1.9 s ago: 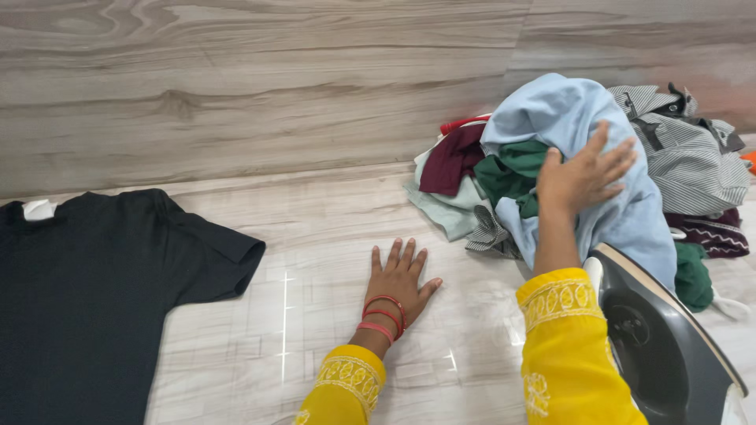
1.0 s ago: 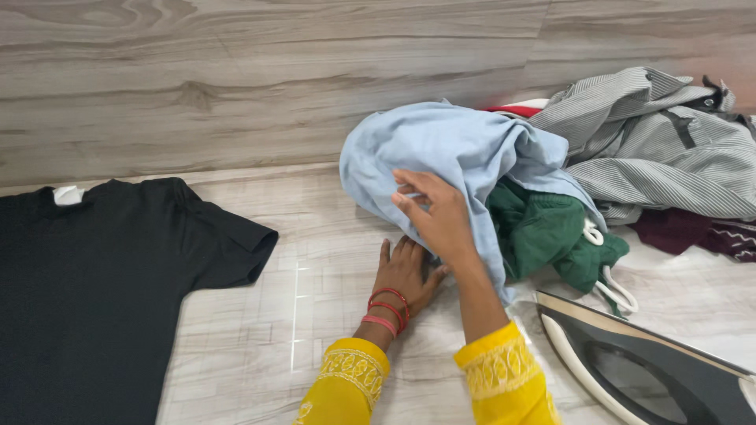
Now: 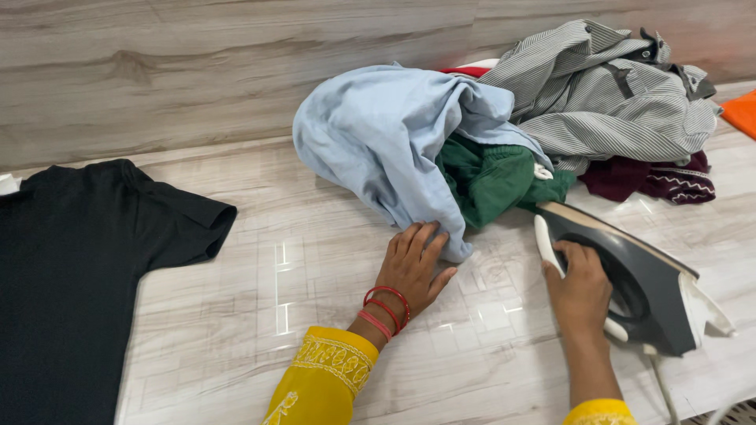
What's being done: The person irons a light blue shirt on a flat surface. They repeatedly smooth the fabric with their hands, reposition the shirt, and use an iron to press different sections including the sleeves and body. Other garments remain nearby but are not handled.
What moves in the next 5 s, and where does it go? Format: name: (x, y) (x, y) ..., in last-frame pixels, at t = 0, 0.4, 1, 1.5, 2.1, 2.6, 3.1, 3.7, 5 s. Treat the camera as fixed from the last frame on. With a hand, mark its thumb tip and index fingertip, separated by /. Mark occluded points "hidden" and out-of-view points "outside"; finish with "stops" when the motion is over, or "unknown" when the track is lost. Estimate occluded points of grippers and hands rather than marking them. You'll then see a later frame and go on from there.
light blue shirt: (387, 136) (387, 136) (387, 136) (387, 136) (390, 136) (381, 161) (312, 213) (352, 213) (361, 196)
green drawstring garment: (494, 179) (494, 179) (494, 179) (494, 179) (494, 179) (471, 218) (449, 187) (556, 101) (556, 129)
gray and white iron: (620, 281) (672, 231) (689, 238) (640, 235) stops
left hand: (453, 271)/(443, 235) (446, 267)/(435, 232) (416, 240)/(392, 216) (410, 205)/(362, 172) (393, 182)/(389, 155) (294, 209)/(297, 204) (198, 228)/(208, 217) (229, 211)/(194, 214) (332, 196)/(329, 173)
right hand: (545, 264)/(559, 246) (591, 213)/(607, 201) (555, 213)/(568, 194) (524, 131)/(534, 123) (478, 152)/(484, 146) (357, 224)/(364, 193) (431, 196)/(444, 164) outside (516, 110)/(542, 93)

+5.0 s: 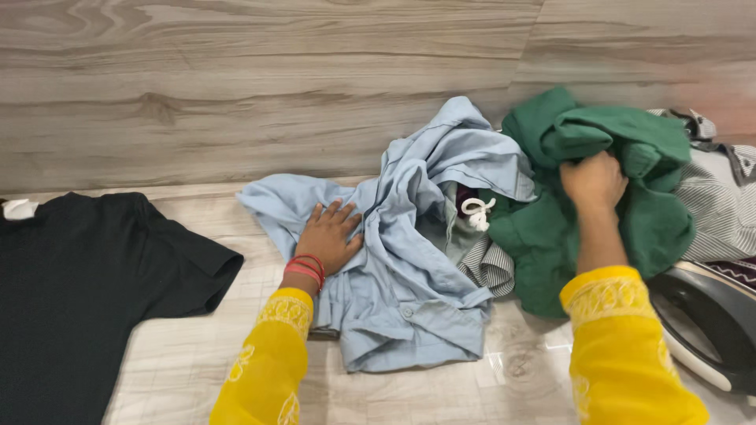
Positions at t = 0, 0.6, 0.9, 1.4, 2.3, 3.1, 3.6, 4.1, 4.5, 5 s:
light blue shirt: (390, 242) (338, 249) (334, 241) (359, 280) (387, 342) (378, 277) (378, 286) (379, 270) (375, 263) (375, 280)
green drawstring garment: (597, 189) (624, 196) (625, 190) (628, 204) (614, 202) stops
left hand: (360, 238)/(358, 214) (281, 233)/(308, 217) (285, 233)/(302, 217) (437, 341)/(446, 333) outside (242, 98)/(174, 31) (355, 283)/(347, 240) (365, 249)/(361, 219) (395, 356)/(394, 349) (353, 314)/(374, 294)
right hand: (552, 165)/(580, 150) (507, 195)/(515, 184) (506, 202)/(521, 183) (536, 220)/(543, 210) (636, 232)/(644, 214) (487, 158)/(513, 116) (414, 252)/(430, 215) (429, 220)/(435, 197) (417, 395)/(430, 346) (631, 284)/(627, 278)

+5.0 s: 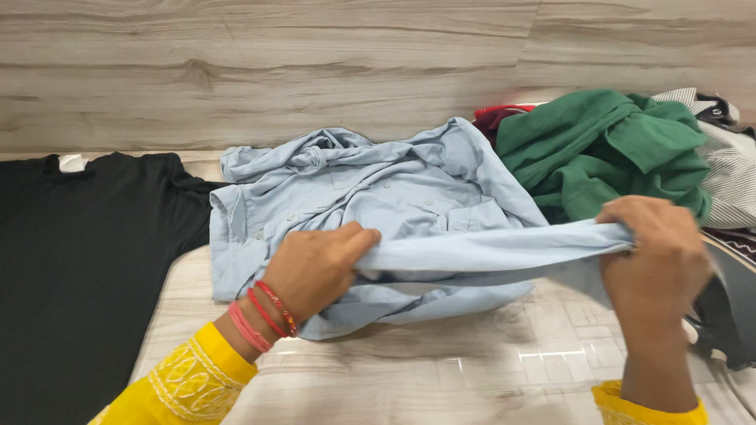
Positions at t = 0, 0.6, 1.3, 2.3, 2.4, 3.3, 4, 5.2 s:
light blue shirt: (378, 224) (364, 238) (339, 205) (346, 210) stops
gray and white iron: (723, 295) (723, 295) (723, 295) (723, 295) (723, 295) (698, 319) (485, 302) (517, 287)
left hand: (357, 254)/(377, 236) (345, 288)/(349, 261) (347, 236)/(349, 204) (440, 293)/(436, 255) (440, 288)/(435, 248) (475, 319)/(481, 304) (389, 259)/(397, 234) (368, 248)/(379, 229)
right hand: (610, 237)/(606, 230) (418, 281)/(433, 244) (427, 176)/(448, 166) (570, 263)/(576, 259) (614, 278)/(628, 271) (699, 309)/(722, 279) (491, 305)/(461, 273) (513, 281)/(491, 248)

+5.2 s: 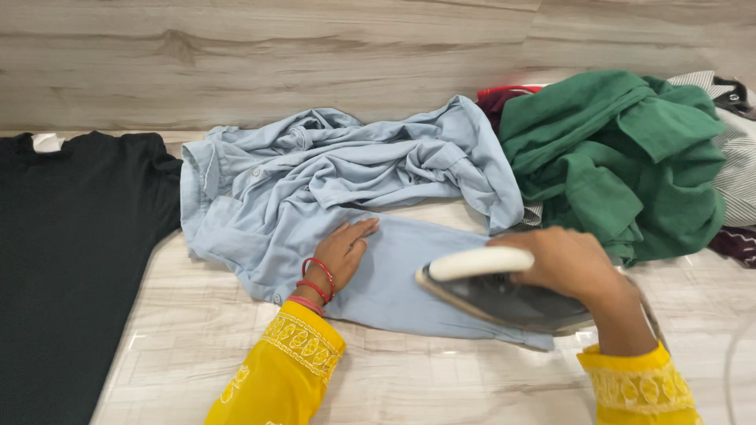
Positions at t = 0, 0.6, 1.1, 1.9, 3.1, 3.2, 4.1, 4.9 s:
light blue shirt: (337, 213) (344, 216) (357, 239) (349, 237) (349, 237) (349, 237) (348, 241) (333, 224)
gray and white iron: (520, 289) (580, 260) (527, 285) (448, 266) (353, 337) (406, 339) (551, 279) (679, 295)
left hand: (362, 241)/(374, 221) (509, 331)/(517, 291) (427, 402)/(423, 381) (337, 288)/(349, 258) (322, 270)/(335, 251) (324, 276)/(334, 249) (405, 290)/(405, 251) (459, 367)/(470, 310)
right hand: (513, 280)/(490, 244) (552, 244)/(557, 197) (485, 268)/(477, 218) (430, 245)/(436, 213) (396, 359)/(356, 315) (448, 358)/(406, 315) (541, 267)/(541, 231) (583, 300)/(592, 258)

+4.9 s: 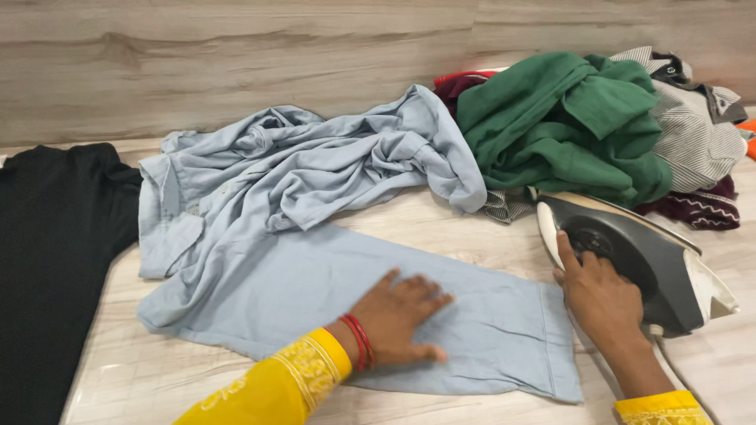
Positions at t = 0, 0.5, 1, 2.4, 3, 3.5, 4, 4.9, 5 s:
light blue shirt: (301, 224) (275, 216) (304, 228) (308, 222) (319, 194) (324, 225) (342, 268) (326, 237) (323, 237)
left hand: (438, 355)/(445, 298) outside/(212, 423) (319, 326)/(314, 282) (229, 310)/(227, 286) (148, 197)/(136, 171) (23, 361)/(77, 300) (307, 281)/(316, 267) (357, 227)/(353, 197) (344, 216)/(336, 186)
right hand: (555, 276)/(561, 234) (428, 224)/(428, 200) (393, 292)/(398, 276) (434, 260)/(421, 240) (465, 80)/(444, 86) (584, 148)/(576, 130) (481, 154)/(477, 152) (410, 213)/(410, 186) (427, 237)/(430, 225)

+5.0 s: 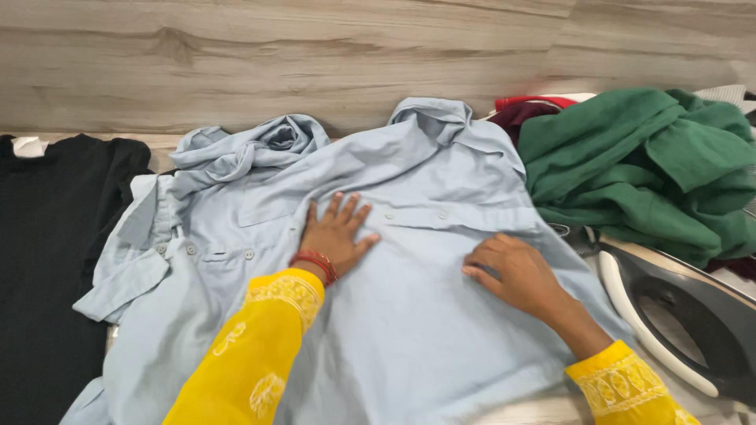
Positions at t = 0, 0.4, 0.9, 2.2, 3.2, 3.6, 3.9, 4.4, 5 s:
light blue shirt: (354, 266) (353, 280) (361, 300) (350, 291) stops
gray and white iron: (685, 319) (685, 319) (731, 321) (549, 292) (494, 317) (422, 266) (478, 390) (542, 299) (592, 300)
left hand: (377, 242)/(371, 208) (462, 346)/(453, 314) (543, 380)/(535, 369) (425, 298)/(414, 256) (368, 250)/(371, 219) (334, 221)/(337, 193) (337, 229)/(340, 202) (353, 246)/(354, 216) (443, 312)/(443, 264)
right hand: (469, 277)/(472, 263) (612, 319)/(626, 312) (646, 322)/(664, 303) (513, 253)/(508, 214) (451, 286)/(433, 246) (384, 238)/(374, 206) (464, 402)/(414, 361) (504, 279)/(488, 241) (555, 271)/(543, 232)

